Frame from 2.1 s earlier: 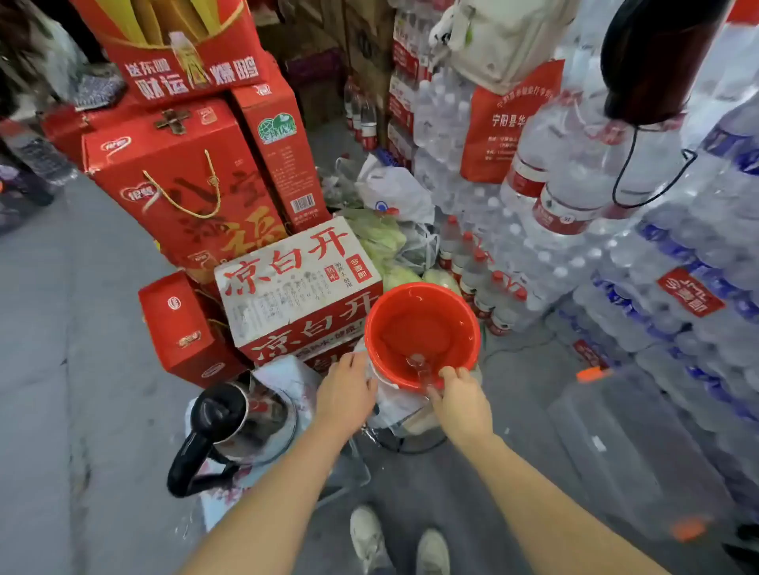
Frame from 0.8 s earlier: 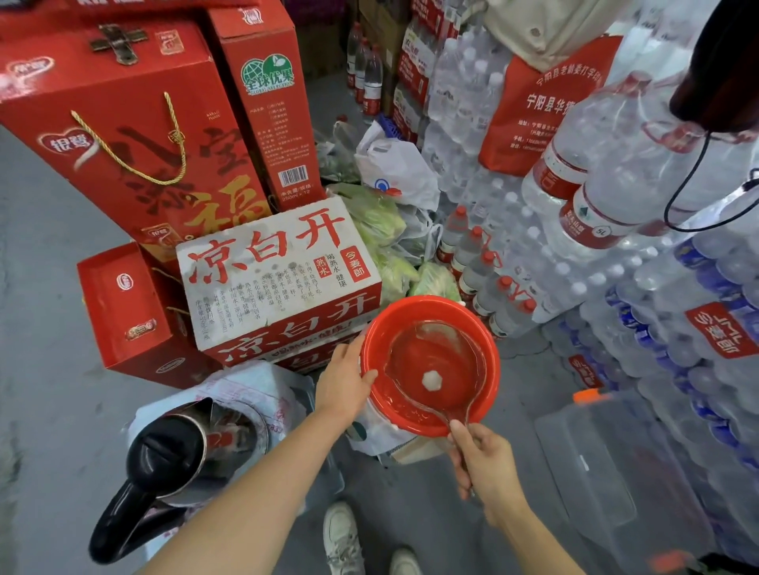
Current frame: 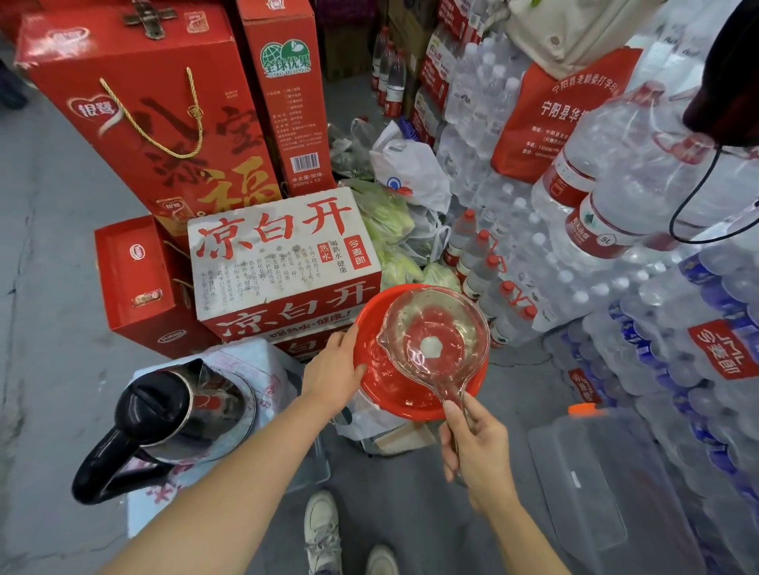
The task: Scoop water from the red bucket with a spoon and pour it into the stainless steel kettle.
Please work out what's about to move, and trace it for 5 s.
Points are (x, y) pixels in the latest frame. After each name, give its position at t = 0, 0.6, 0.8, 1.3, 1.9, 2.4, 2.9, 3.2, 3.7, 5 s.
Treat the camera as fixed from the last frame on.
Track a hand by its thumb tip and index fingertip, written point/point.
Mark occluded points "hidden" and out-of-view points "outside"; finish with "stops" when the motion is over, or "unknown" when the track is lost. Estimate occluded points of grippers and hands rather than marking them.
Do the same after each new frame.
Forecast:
clear plastic water scoop: (436, 350) (441, 349) (427, 347) (341, 359) (239, 399) (172, 412) (197, 384) (200, 374) (194, 369) (132, 374)
stainless steel kettle with black lid and handle: (184, 415) (184, 415) (184, 415) (195, 412) (178, 418) (167, 424) (162, 427) stops
left hand: (366, 361)/(356, 317) (311, 405)/(312, 361) (272, 414)/(270, 371) (117, 451)/(156, 383) (140, 449)/(81, 442) (113, 470)/(33, 436) (101, 474)/(26, 435) (101, 474)/(27, 436) (97, 476)/(24, 437) (99, 470)/(27, 434)
right hand: (449, 402)/(438, 390) (456, 413)/(453, 392) (447, 416)/(447, 386) (370, 435)/(366, 402) (266, 488)/(281, 442) (194, 499)/(218, 450) (227, 452)/(229, 425) (228, 442)/(233, 414) (220, 436)/(229, 406) (200, 450)/(187, 411)

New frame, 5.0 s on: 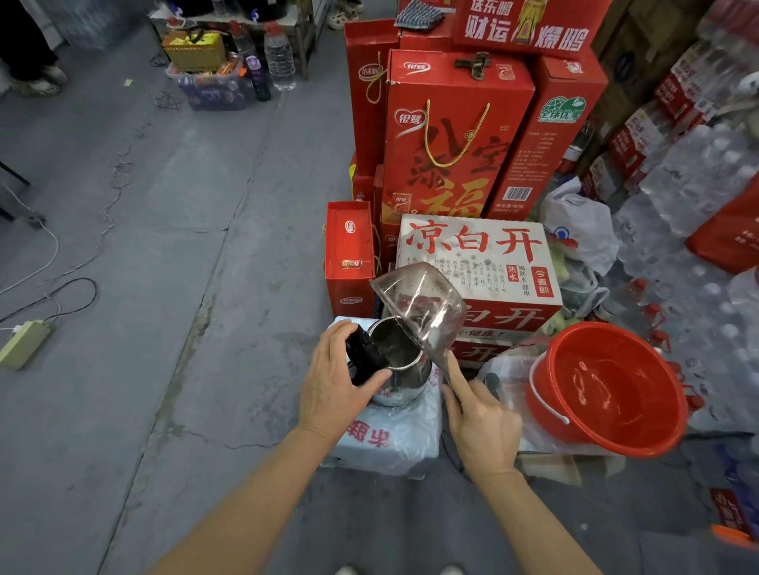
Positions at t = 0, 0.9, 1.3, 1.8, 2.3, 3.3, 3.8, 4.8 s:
clear plastic water scoop: (423, 311) (664, 384) (633, 388) (631, 400) (678, 399) (464, 327) (460, 320) (413, 307)
stainless steel kettle with black lid and handle: (395, 362) (406, 368) (415, 366) (420, 365) (423, 367) (400, 362) stops
right hand: (449, 386)/(450, 353) (653, 440)/(687, 413) (643, 433)/(649, 399) (648, 452)/(671, 430) (706, 462)/(707, 433) (475, 390)/(496, 344) (473, 382)/(497, 339) (466, 400)/(443, 344)

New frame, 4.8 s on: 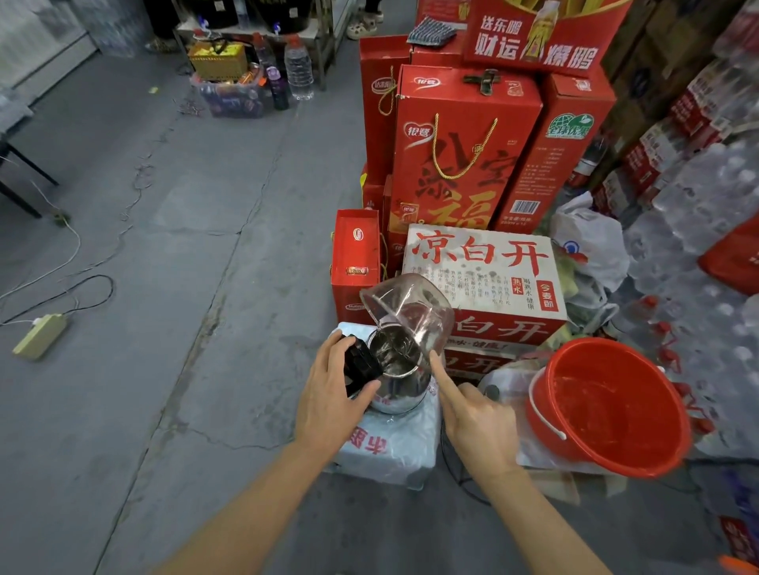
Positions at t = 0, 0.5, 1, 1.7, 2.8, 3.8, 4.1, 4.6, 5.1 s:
clear plastic water scoop: (413, 315) (563, 338) (600, 401) (630, 407) (458, 332) (440, 324) (428, 315) (449, 325) (610, 403)
stainless steel kettle with black lid and handle: (395, 369) (401, 371) (415, 374) (418, 373) (401, 367) (396, 364) (396, 365) (395, 368) (406, 372)
left hand: (378, 381)/(352, 337) (379, 381)/(357, 338) (373, 381)/(356, 339) (375, 380)/(360, 338) (382, 378)/(351, 331) (385, 377)/(354, 328) (384, 377)/(354, 330) (385, 377)/(357, 329) (412, 362)/(394, 317)
right hand: (462, 410)/(440, 354) (561, 409)/(608, 372) (649, 449)/(644, 402) (668, 470)/(689, 441) (475, 392)/(497, 349) (455, 396)/(468, 346) (458, 387)/(456, 346) (459, 381)/(485, 348) (599, 454)/(646, 442)

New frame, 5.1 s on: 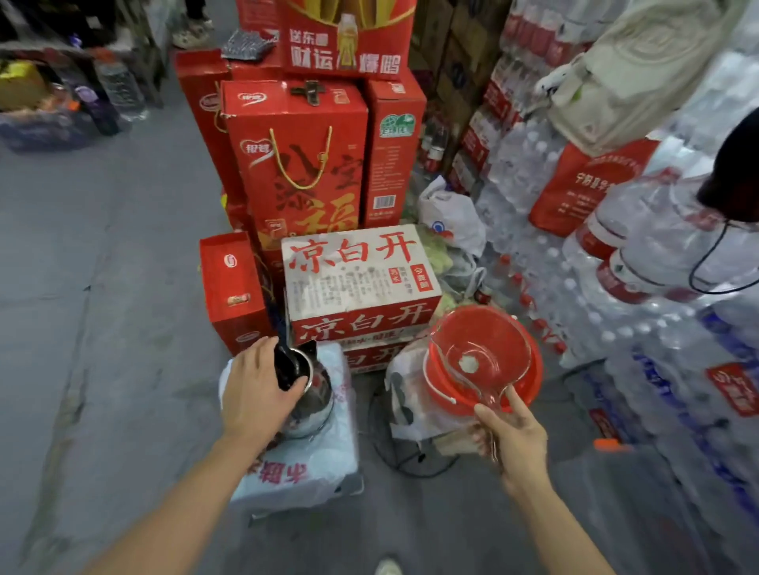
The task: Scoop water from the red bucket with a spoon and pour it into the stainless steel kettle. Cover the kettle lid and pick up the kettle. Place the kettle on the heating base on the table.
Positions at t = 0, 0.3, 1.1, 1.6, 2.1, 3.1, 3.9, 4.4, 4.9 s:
stainless steel kettle with black lid and handle: (300, 394) (308, 391) (307, 381) (291, 382) (284, 386) (305, 349) (719, 394) hidden hidden
left hand: (303, 381)/(274, 342) (309, 377)/(284, 343) (293, 404)/(281, 360) (277, 410)/(279, 359) (272, 423)/(251, 402) (281, 380)/(274, 338) (715, 350)/(714, 216) unknown
right hand: (475, 408)/(508, 383) (488, 396)/(506, 381) (360, 404)/(352, 384) (313, 408)/(297, 367) (301, 394)/(326, 355) (349, 343)/(362, 309) outside unknown

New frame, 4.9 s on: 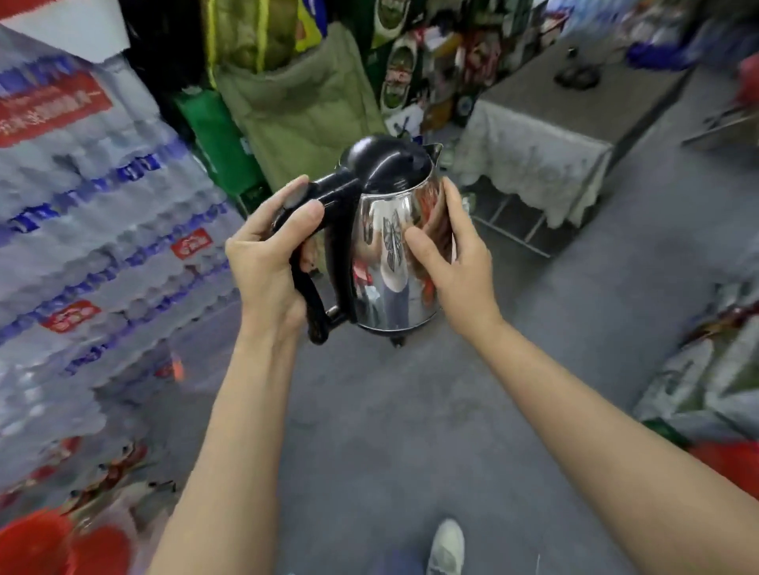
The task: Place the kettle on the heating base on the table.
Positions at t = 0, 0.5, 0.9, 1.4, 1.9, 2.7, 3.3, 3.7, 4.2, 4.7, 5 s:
stainless steel kettle with black lid and handle: (382, 237) (544, 156) (662, 108) (732, 50) outside outside (615, 2) (608, 16) stops
left hand: (322, 207)/(309, 185) (520, 104)/(509, 96) (651, 47)/(638, 43) outside outside outside outside (602, 12)/(591, 4) (604, 13)/(591, 6) (610, 10)/(597, 12) (597, 9)/(587, 10)
right hand: (407, 227)/(442, 180) (572, 147)/(613, 130) (694, 93)/(740, 81) outside outside outside (619, 7)/outside (613, 23)/(609, 5) (611, 5)/(596, 15) (620, 8)/(615, 5) (616, 8)/outside

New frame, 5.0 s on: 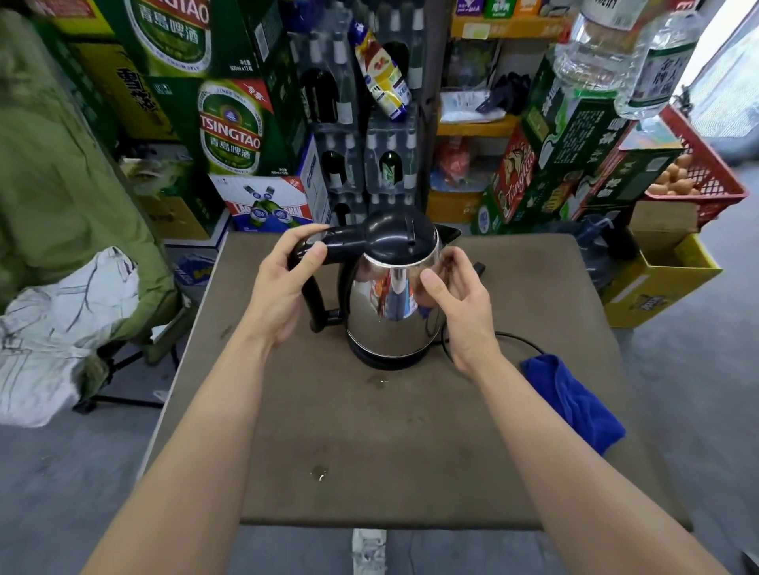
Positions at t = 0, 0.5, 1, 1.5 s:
left hand: (326, 249)/(329, 233) (334, 257)/(322, 232) (338, 245)/(329, 225) (302, 289)/(286, 242)
right hand: (420, 275)/(433, 254) (397, 316)/(443, 255) (396, 297)/(443, 243) (436, 314)/(446, 282)

